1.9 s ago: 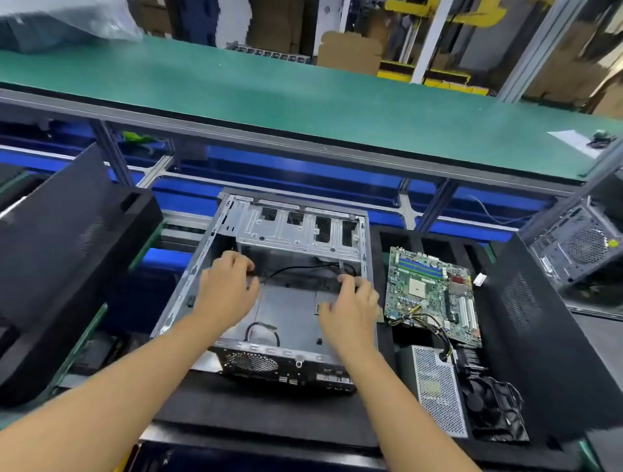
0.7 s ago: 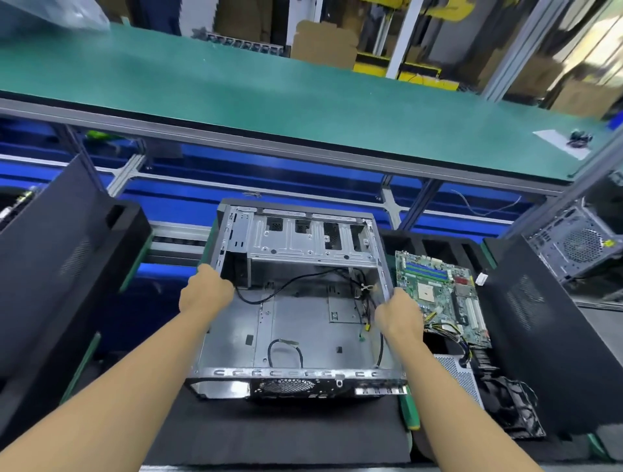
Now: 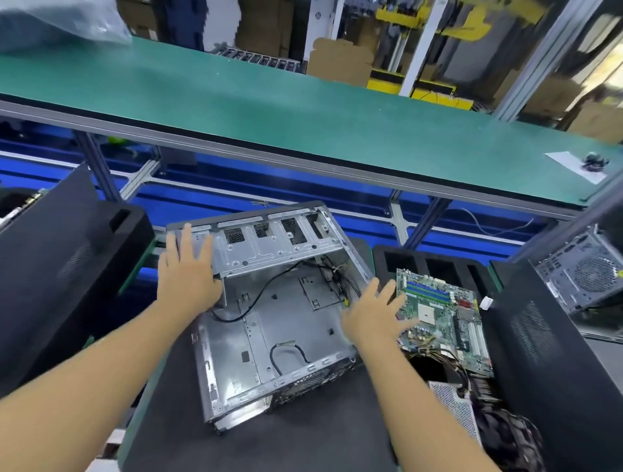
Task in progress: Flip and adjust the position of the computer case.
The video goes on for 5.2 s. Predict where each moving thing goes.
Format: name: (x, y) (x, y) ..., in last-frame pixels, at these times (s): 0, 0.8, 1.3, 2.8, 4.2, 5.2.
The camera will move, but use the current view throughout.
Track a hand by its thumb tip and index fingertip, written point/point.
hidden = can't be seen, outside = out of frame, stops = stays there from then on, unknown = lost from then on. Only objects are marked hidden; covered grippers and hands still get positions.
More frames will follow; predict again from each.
open metal computer case: (273, 307) (271, 294) (277, 293) (264, 287) (285, 287) (290, 234)
left hand: (217, 280)/(202, 233) (208, 301)/(195, 255) (230, 265)/(189, 231) (240, 296)/(213, 257) (211, 259)/(200, 262) (202, 235)/(203, 243)
right hand: (348, 308)/(379, 280) (359, 285)/(361, 251) (333, 328)/(379, 308) (300, 318)/(311, 326) (364, 279)/(364, 276) (367, 261)/(384, 233)

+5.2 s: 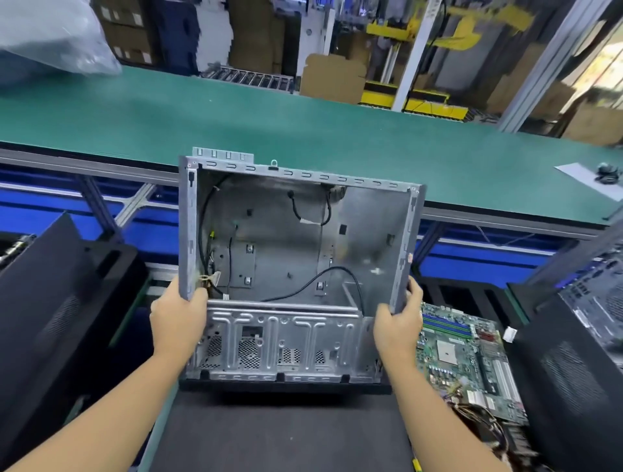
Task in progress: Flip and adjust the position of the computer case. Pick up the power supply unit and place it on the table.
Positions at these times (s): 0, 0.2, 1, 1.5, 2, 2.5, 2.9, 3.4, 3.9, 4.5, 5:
open metal computer case: (294, 272) (292, 287) (287, 301) (297, 265) (303, 238) (302, 244) (297, 244) stops
grey power supply unit with cables: outside outside outside outside outside outside outside outside (456, 465) (469, 466) (386, 421)
left hand: (198, 291)/(199, 298) (195, 322)/(189, 330) (197, 348)/(194, 363) (217, 304)/(212, 319) (229, 277)/(221, 295) (236, 318)/(219, 324) (287, 391)/(276, 407) (386, 435)/(383, 428) (444, 469)/(430, 431) outside/(423, 455) (350, 387)/(368, 405)
right hand: (383, 306)/(401, 276) (387, 333)/(398, 320) (371, 385)/(378, 391) (371, 339)/(372, 340) (371, 304)/(371, 305) (366, 337)/(374, 342) (388, 435)/(401, 432) outside/(522, 457) outside/(509, 437) (464, 454)/(505, 407) (416, 401)/(401, 398)

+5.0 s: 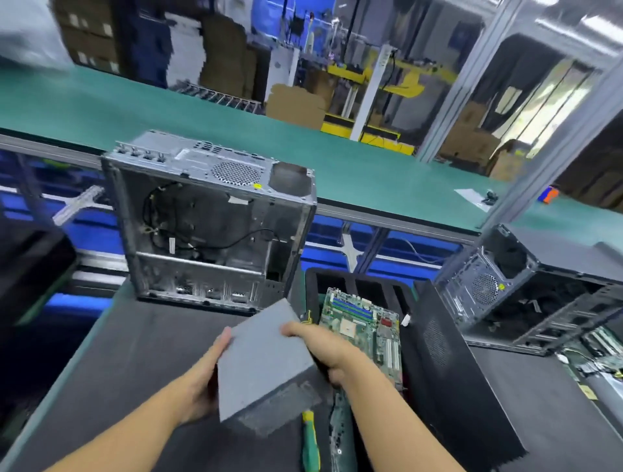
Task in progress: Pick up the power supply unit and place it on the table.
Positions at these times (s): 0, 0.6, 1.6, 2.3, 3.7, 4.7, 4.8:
grey power supply unit with cables: (270, 368) (168, 388) (143, 375) (142, 375) (167, 390) (175, 391) (175, 391)
left hand: (236, 333)/(256, 354) (164, 339)/(160, 341) (206, 397)/(216, 382) (193, 389)/(220, 376) (171, 367)/(171, 329) (196, 370)/(211, 347) (196, 372)/(207, 346)
right hand: (277, 331)/(277, 341) (181, 374)/(178, 380) (290, 378)/(288, 364) (258, 379)/(256, 374) (203, 371)/(204, 368) (212, 401)/(219, 394) (212, 402)/(219, 394)

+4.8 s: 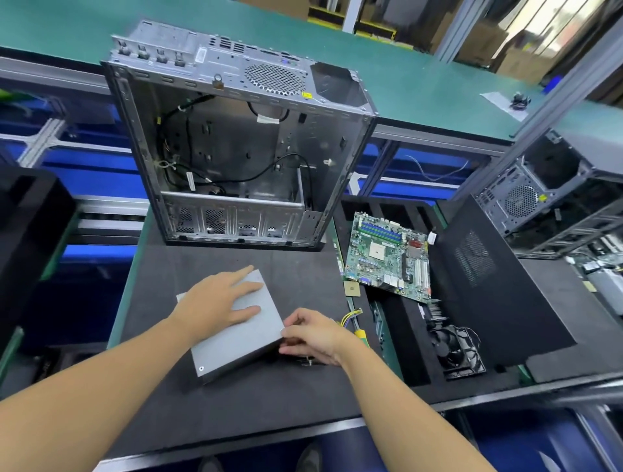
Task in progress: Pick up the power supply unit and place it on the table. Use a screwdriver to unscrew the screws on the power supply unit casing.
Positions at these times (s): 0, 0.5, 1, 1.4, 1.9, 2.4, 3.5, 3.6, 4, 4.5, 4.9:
grey power supply unit with cables: (232, 325) (232, 321) (220, 301) (222, 301) (218, 310) (223, 308) (237, 295) (240, 293) (235, 301) stops
green and yellow screwdriver: (361, 336) (363, 344) (365, 350) (351, 311) (257, 252) (244, 265) (269, 272) (270, 271) (257, 273) (243, 241) (235, 242)
left hand: (258, 308)/(260, 283) (255, 354)/(259, 275) (244, 335)/(254, 262) (208, 280)/(203, 257) (167, 277)/(181, 277) (211, 305)/(174, 267) (249, 285)/(206, 248) (238, 281)/(211, 246) (211, 293)/(205, 264) (198, 268)/(201, 262) (193, 280)/(196, 268)
right hand: (280, 332)/(285, 325) (285, 325)/(287, 326) (353, 345)/(371, 342) (351, 320)/(360, 316) (269, 261)/(272, 252) (263, 267)/(260, 274) (272, 280)/(280, 277) (271, 281)/(280, 278) (264, 280)/(270, 270) (252, 220)/(257, 233) (254, 218)/(253, 231)

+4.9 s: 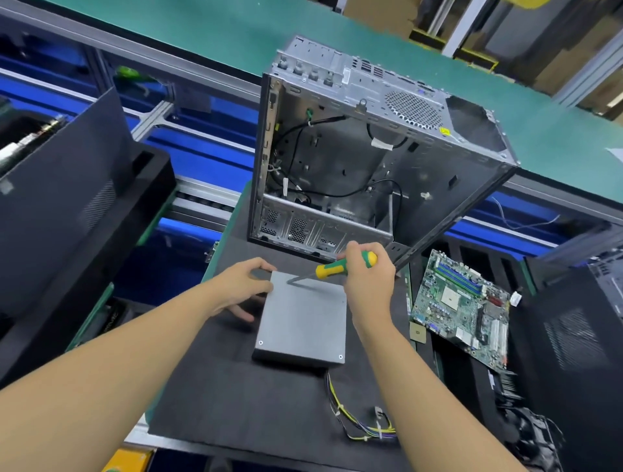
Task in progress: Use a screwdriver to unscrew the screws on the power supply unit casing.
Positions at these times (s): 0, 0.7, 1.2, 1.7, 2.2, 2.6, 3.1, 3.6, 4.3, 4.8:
grey power supply unit with cables: (303, 320) (304, 320) (306, 317) (304, 310) (306, 308) (306, 306) (283, 307) (282, 317) (299, 329) (318, 355)
green and yellow screwdriver: (336, 267) (342, 263) (361, 294) (370, 306) (372, 310) (371, 309) (360, 305) hidden hidden hidden
left hand: (272, 286)/(277, 274) (302, 328)/(298, 271) (306, 363)/(326, 294) (324, 313)/(330, 269) (328, 301)/(330, 271) (330, 296)/(332, 270) (305, 282)/(300, 286) (267, 273)/(266, 305) (275, 319)/(284, 339) (281, 353)/(300, 361)
right hand: (352, 244)/(347, 256) (362, 257)/(357, 263) (373, 290)/(369, 296) (382, 304)/(378, 313) (381, 307)/(375, 314) (381, 307)/(375, 313) (372, 297)/(363, 304) (342, 295)/(335, 287) (346, 300)/(335, 288) (335, 289)/(330, 288)

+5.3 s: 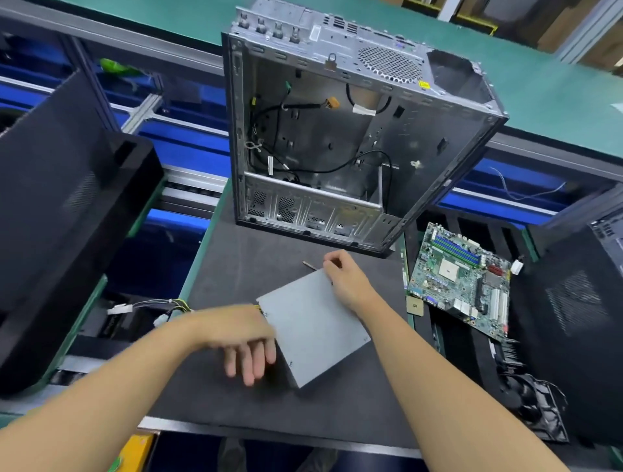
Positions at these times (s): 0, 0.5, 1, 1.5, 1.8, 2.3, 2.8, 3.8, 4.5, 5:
grey power supply unit with cables: (311, 327) (311, 326) (294, 322) (293, 322) (285, 315) (276, 312) (279, 313) (288, 292) (290, 294) (288, 316)
green and yellow screwdriver: (310, 266) (310, 266) (310, 266) (310, 266) (310, 266) (310, 266) (346, 287) (345, 297) (353, 282) (366, 235)
left hand: (266, 335)/(270, 357) (279, 297)/(283, 300) (285, 270)/(262, 251) (290, 306)/(267, 282) (290, 283)/(287, 269) (264, 280)/(242, 282) (277, 358)/(309, 277) (310, 285)/(315, 256) (309, 289)/(313, 257) (295, 363)/(307, 282)
right hand: (327, 261)/(323, 261) (337, 289)/(331, 300) (331, 318)/(345, 303) (327, 325)/(344, 295) (310, 334)/(336, 331) (309, 328)/(325, 326) (345, 316)/(355, 284) (360, 322)/(355, 297) (357, 292)/(360, 283) (373, 222)/(378, 226)

